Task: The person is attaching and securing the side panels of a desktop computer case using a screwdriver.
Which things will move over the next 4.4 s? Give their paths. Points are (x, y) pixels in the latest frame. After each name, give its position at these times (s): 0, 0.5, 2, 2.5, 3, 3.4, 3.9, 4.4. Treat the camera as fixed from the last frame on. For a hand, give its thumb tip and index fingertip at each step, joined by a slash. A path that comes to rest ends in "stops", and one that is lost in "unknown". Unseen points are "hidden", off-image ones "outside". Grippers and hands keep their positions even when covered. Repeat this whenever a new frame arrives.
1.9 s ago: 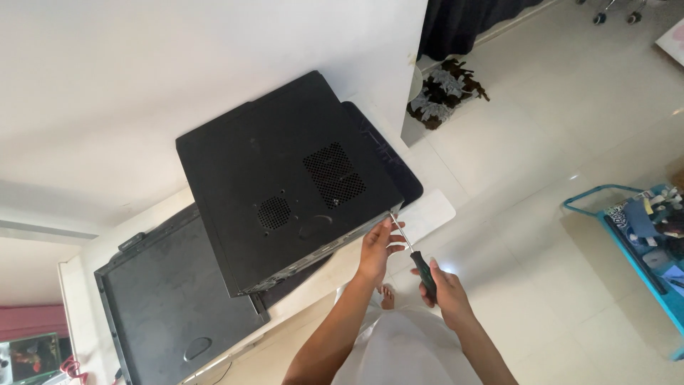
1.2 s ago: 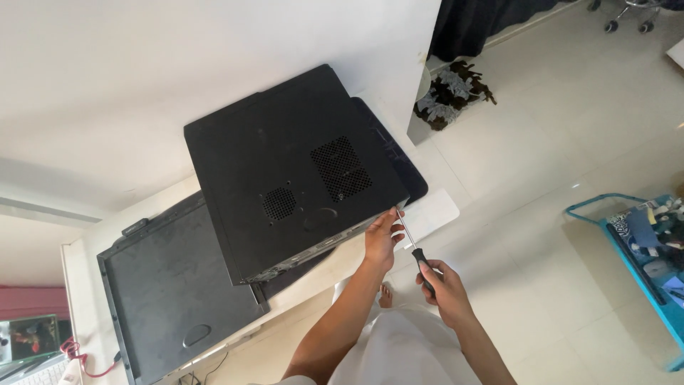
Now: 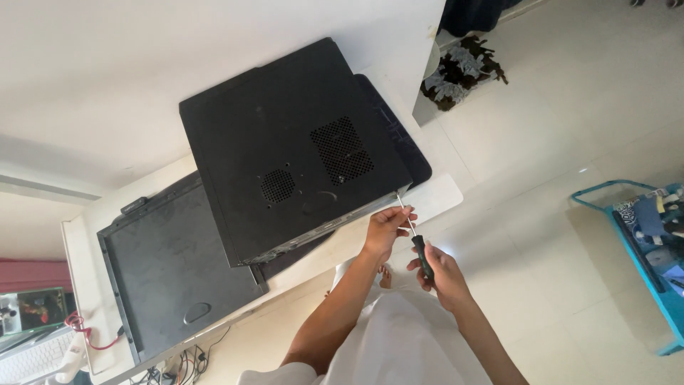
screwdriver with dark green handle: (418, 242) (420, 242) (166, 311) (148, 265) (152, 266) (118, 278) stops
black desktop computer case: (294, 152) (294, 152) (294, 152) (294, 152) (294, 152) (294, 152) (311, 145) (307, 145)
left hand: (409, 208)/(412, 209) (393, 195)/(399, 194) (232, 289)/(236, 271) (182, 266)/(177, 261) (182, 257)/(167, 254) (191, 222)/(202, 213) (234, 209)/(219, 205) (238, 207)/(225, 210)
right hand: (426, 241)/(412, 252) (427, 243)/(414, 255) (279, 302)/(274, 288) (238, 296)/(246, 286) (291, 245)/(289, 232) (422, 143)/(421, 149) (413, 140)/(415, 161) (449, 123)/(449, 142)

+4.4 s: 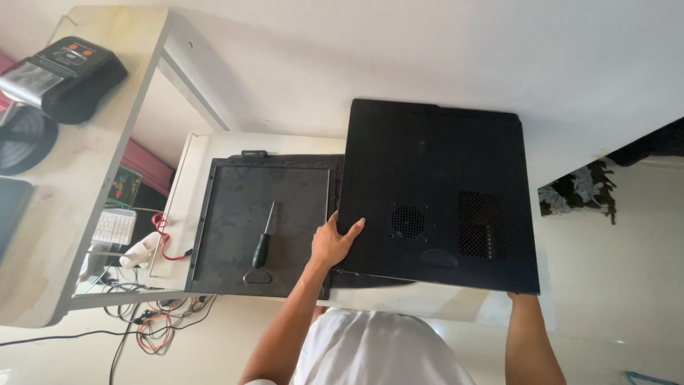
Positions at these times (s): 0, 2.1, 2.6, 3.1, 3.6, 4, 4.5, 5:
black desktop computer case: (436, 196) (490, 199) (448, 190) (389, 185) (319, 174) (315, 187) (364, 215) (443, 235)
left hand: (361, 221)/(339, 212) (334, 220)/(344, 218) (270, 219)/(293, 212) (246, 218)/(279, 204) (195, 189)/(227, 178) (206, 197)/(210, 198) (261, 229)/(261, 227) (341, 242)/(338, 241)
right hand: (588, 256)/(569, 269) (606, 262)/(597, 267) (529, 246)/(518, 227) (435, 233)/(440, 240) (433, 201)/(434, 207) (391, 236)/(401, 233) (443, 263)/(451, 264) (529, 287)/(537, 295)

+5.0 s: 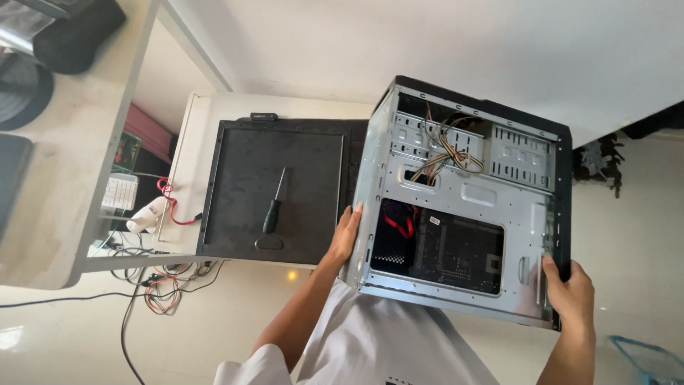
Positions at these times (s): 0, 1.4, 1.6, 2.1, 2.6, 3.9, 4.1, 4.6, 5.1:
screwdriver with dark green handle: (275, 202) (275, 202) (275, 202) (275, 205) (343, 211) (355, 216) hidden hidden hidden
black desktop computer case: (462, 203) (491, 186) (485, 198) stops
plain black side panel: (278, 192) (278, 192) (278, 192) (278, 192) (275, 188) (277, 190) (280, 189) (266, 189) (268, 172)
left hand: (357, 205)/(351, 205) (335, 202)/(323, 191) (285, 220)/(264, 207) (286, 227)/(277, 218) (303, 272)/(299, 249) (225, 217)/(205, 217) (213, 206)/(207, 212) (192, 220)/(193, 211) (230, 274)/(260, 206)
right hand: (548, 258)/(553, 266) (585, 205)/(599, 208) (499, 194)/(501, 184) (300, 224)/(307, 220) (339, 215)/(349, 219) (322, 232)/(344, 223) (324, 231)/(344, 223) (328, 222)/(345, 222) (280, 181)/(314, 211)

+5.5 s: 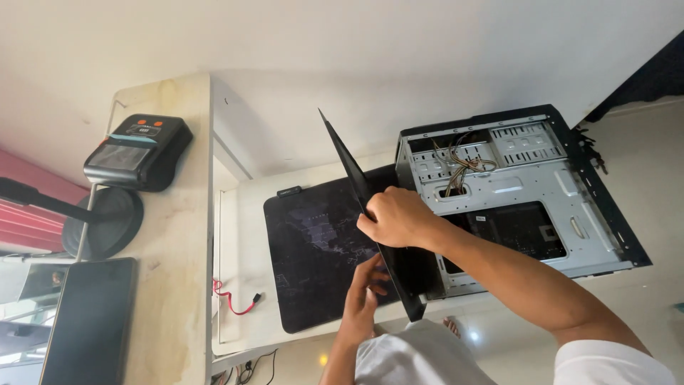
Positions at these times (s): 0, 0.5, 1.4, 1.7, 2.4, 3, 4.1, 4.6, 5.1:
plain black side panel: (376, 225) (406, 201) (525, 209) (527, 207) (524, 203) (522, 202) (518, 202) (518, 202) (502, 202)
left hand: (370, 290)/(379, 256) (361, 267)/(377, 271) (453, 229)/(439, 251) (460, 232)/(443, 254) (457, 233)/(436, 242) (477, 193)/(431, 183) (473, 194)/(427, 182) (462, 147)/(420, 137) (452, 121)/(433, 119)
right hand: (364, 218)/(392, 224) (441, 152)/(479, 163) (597, 193)/(620, 213) (599, 190)/(619, 206) (603, 198)/(614, 197) (549, 174)/(555, 152) (536, 176)/(542, 153) (532, 143)/(546, 126) (483, 121)/(488, 113)

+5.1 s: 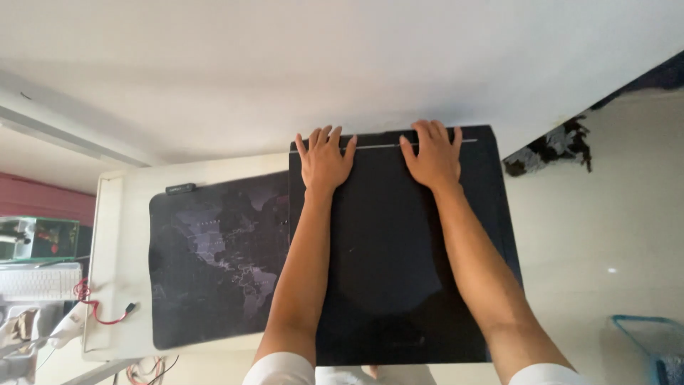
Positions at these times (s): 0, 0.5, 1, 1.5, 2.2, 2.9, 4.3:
screwdriver with dark green handle: hidden hidden hidden hidden hidden (295, 279) (278, 277)
left hand: (355, 140)/(340, 129) (357, 142)/(342, 128) (360, 146)/(343, 130) (358, 135)/(344, 138) (348, 127)/(345, 133) (286, 236)/(278, 223) (190, 358)/(194, 353)
right hand: (400, 140)/(413, 127) (404, 143)/(415, 125) (401, 147)/(416, 126) (401, 139)/(416, 131) (419, 124)/(421, 123) (403, 329)/(397, 326) (272, 300)/(284, 273)

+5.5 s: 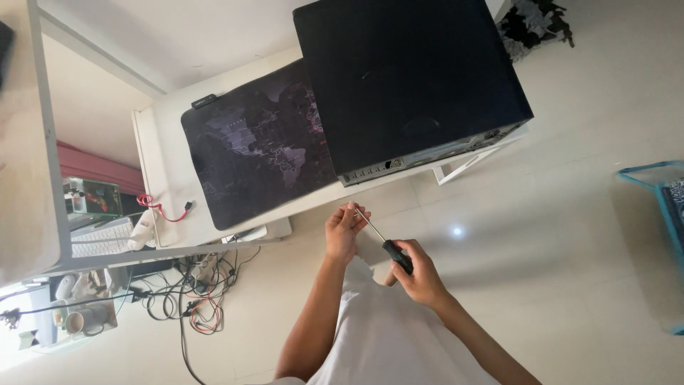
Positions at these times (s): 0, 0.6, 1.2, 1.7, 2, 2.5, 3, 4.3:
screwdriver with dark green handle: (387, 244) (383, 225) (381, 218) (381, 217) (376, 217) stops
left hand: (350, 204)/(357, 207) (356, 178)/(362, 183) (364, 176)/(370, 173) (362, 175)/(368, 173) (367, 183)/(378, 182) (372, 184)/(371, 190) (361, 175)/(366, 173) (371, 186)/(375, 191)
right hand: (394, 261)/(395, 243) (385, 244)/(388, 232) (382, 227)/(380, 225) (382, 227)/(380, 225) (383, 214)/(373, 227) (375, 241)/(381, 243) (385, 237)/(385, 236) (390, 221)/(369, 237)

